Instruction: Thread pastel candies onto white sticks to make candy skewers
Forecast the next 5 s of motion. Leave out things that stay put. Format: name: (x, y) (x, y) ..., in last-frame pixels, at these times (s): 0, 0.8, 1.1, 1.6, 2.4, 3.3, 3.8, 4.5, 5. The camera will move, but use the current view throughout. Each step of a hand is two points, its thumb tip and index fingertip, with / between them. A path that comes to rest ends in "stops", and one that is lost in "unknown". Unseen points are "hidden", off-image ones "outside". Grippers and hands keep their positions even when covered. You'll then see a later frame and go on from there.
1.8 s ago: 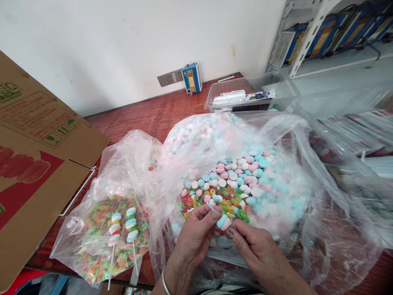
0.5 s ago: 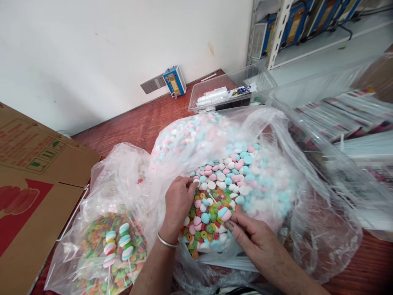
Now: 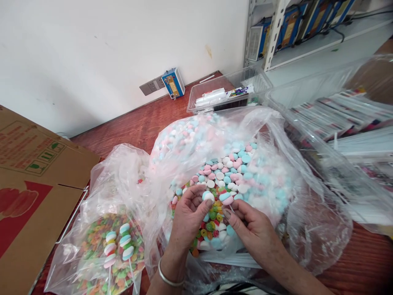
candy skewer on white stick: (226, 199) (222, 220) (223, 218) (222, 214) (217, 218) (226, 220) (222, 224) (221, 224) (226, 220)
blue and white candy: (208, 197) (202, 195) (204, 196) (209, 199) (206, 205) (217, 208) (213, 213) (210, 213) (216, 207)
left hand: (210, 199)/(206, 190) (204, 197)/(202, 188) (208, 199)/(204, 187) (210, 204)/(211, 192) (198, 206)/(192, 189) (189, 205)/(199, 194) (185, 203)/(188, 204) (200, 203)/(199, 204) (197, 194)/(203, 191)
right hand: (225, 211)/(222, 214) (228, 230)/(230, 247) (228, 229)/(230, 244) (224, 221)/(222, 234) (226, 231)/(226, 243) (230, 231)/(233, 245) (228, 233)/(232, 249) (226, 233)/(232, 250) (232, 229)/(232, 243)

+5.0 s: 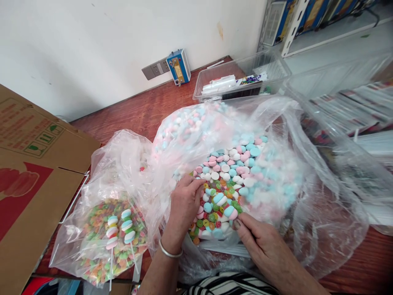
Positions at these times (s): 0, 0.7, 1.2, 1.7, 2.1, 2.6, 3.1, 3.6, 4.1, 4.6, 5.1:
candy skewer on white stick: (230, 212) (229, 214) (230, 212) (235, 211) (248, 199) (245, 201) (245, 201) (236, 210) (234, 211) (233, 212) (231, 209)
blue and white candy: (220, 199) (219, 201) (218, 201) (230, 203) (242, 186) (239, 188) (238, 188) (227, 198) (225, 198) (225, 199) (223, 197)
gummy ring: (206, 196) (211, 194) (214, 195) (226, 196) (236, 181) (233, 182) (232, 182) (222, 192) (220, 193) stops
left hand: (201, 185)/(207, 182) (209, 192)/(210, 190) (212, 189)/(220, 187) (226, 192)/(233, 191) (215, 170)/(222, 167) (214, 168)/(216, 167) (217, 178)/(217, 179) (217, 184)/(212, 177) (215, 187)/(209, 180) (219, 189)/(214, 185) (218, 188)/(215, 184)
right hand: (236, 222)/(235, 235) (234, 223)/(234, 235) (238, 224)/(234, 233) (238, 222)/(225, 212) (255, 209)/(252, 221) (253, 211)/(251, 224) (253, 212)/(251, 224) (243, 218)/(238, 228) (240, 220)/(234, 229) (238, 220)/(237, 234) (236, 217)/(235, 231)

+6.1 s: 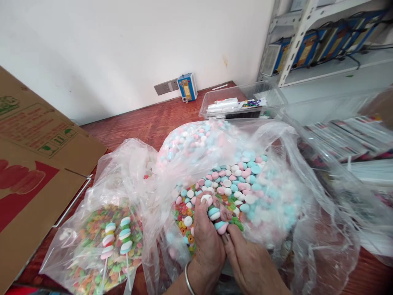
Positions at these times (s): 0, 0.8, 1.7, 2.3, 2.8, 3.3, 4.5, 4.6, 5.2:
candy skewer on white stick: (220, 226) (105, 238) (116, 245) stops
white skewer stick: hidden hidden hidden (225, 264) (227, 260) (266, 260) (268, 250) (275, 252) (270, 238)
blue and white candy: (214, 214) hidden (115, 233) stops
pink and white candy: hidden (104, 225) (115, 222) stops
right hand: (229, 237)/(221, 234) (245, 241)/(241, 244) (259, 276)/(256, 284) (262, 280)/(246, 269) (258, 275)/(246, 266) (269, 234)/(253, 223) (258, 229)/(245, 230) (263, 230)/(248, 231) (265, 228)/(250, 224)

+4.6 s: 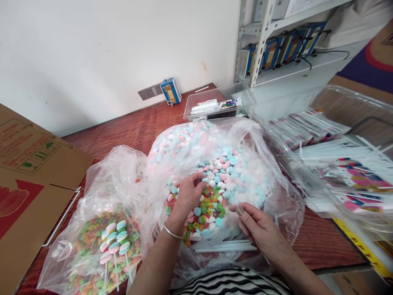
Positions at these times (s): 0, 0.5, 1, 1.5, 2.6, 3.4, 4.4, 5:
white skewer stick: (247, 223) (244, 214) (226, 207) (228, 209) (227, 209) (213, 216) hidden (195, 214)
blue and white candy: hidden hidden (209, 183) (210, 185) (216, 194) (208, 211) hidden (190, 210)
left hand: (206, 182)/(207, 178) (214, 180)/(212, 177) (210, 185)/(208, 181) (214, 189)/(209, 183) (219, 199)/(217, 192) (177, 204)/(181, 204) (173, 202)/(178, 199) (182, 201)/(184, 199)
right hand: (237, 207)/(228, 212) (239, 206)/(229, 206) (229, 211)/(216, 199) (230, 210)/(217, 201) (230, 211)/(222, 214) (213, 217)/(219, 230) (188, 217)/(193, 220) (196, 215)/(199, 222)

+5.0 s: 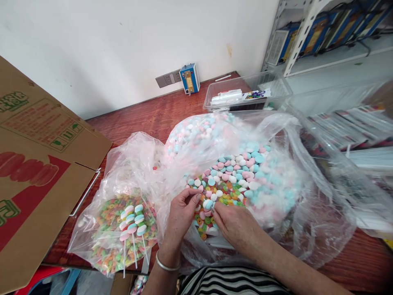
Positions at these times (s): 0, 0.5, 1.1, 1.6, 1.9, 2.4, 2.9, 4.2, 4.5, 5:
white skewer stick: (213, 210) (234, 207) (254, 203) (252, 203) (251, 203) (250, 203) (247, 195) (243, 208) stops
blue and white candy: (208, 205) (228, 200) (249, 196) (246, 198) (246, 197) (245, 198) (240, 190) (237, 203) (237, 202) (238, 200)
orange gummy ring: (201, 195) (223, 195) (246, 191) (243, 192) (243, 192) (241, 193) (236, 184) (234, 197) stops
pink, white and blue candy: hidden hidden hidden hidden hidden hidden (228, 188) (222, 182) (225, 183) (232, 191)
left hand: (201, 195)/(203, 193) (223, 195)/(223, 193) (217, 180)/(220, 175) (214, 174)/(213, 173) (208, 174)/(208, 173) (207, 177)/(208, 172) (236, 192)/(229, 185) (227, 185)/(223, 179) (229, 187)/(227, 181) (233, 195)/(235, 188)
right hand: (215, 210)/(217, 218) (239, 213)/(235, 222) (251, 201)/(252, 213) (250, 205)/(251, 215) (250, 205)/(253, 216) (250, 205)/(250, 216) (244, 199)/(245, 211) (243, 212)/(246, 226) (241, 210)/(245, 225) (239, 206)/(241, 217)

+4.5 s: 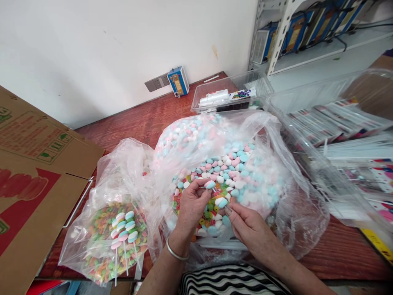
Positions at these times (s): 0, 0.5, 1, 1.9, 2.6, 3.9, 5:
white skewer stick: (227, 207) (227, 205) (221, 208) (223, 214) (213, 221) (219, 218) (223, 224)
blue and white candy: (221, 202) (222, 200) (213, 199) (218, 207) (207, 215) (214, 212) (219, 216)
orange gummy ring: (218, 197) (220, 196) (209, 194) (214, 203) (203, 211) (210, 208) (216, 211)
pink, white and blue candy: (209, 184) (217, 192) (203, 190) hidden (198, 207) (204, 204) (213, 206)
orange gummy ring: hidden hidden hidden hidden hidden (194, 194) (208, 200)
left hand: (213, 188)/(212, 182) (218, 196)/(220, 189) (194, 185)/(199, 184) unknown
right hand: (225, 210)/(229, 224) (223, 206)/(226, 217) (225, 220)/(226, 231) (222, 219)/(224, 230) (214, 225)/(216, 237) (221, 222)/(226, 236) (224, 226)/(220, 235)

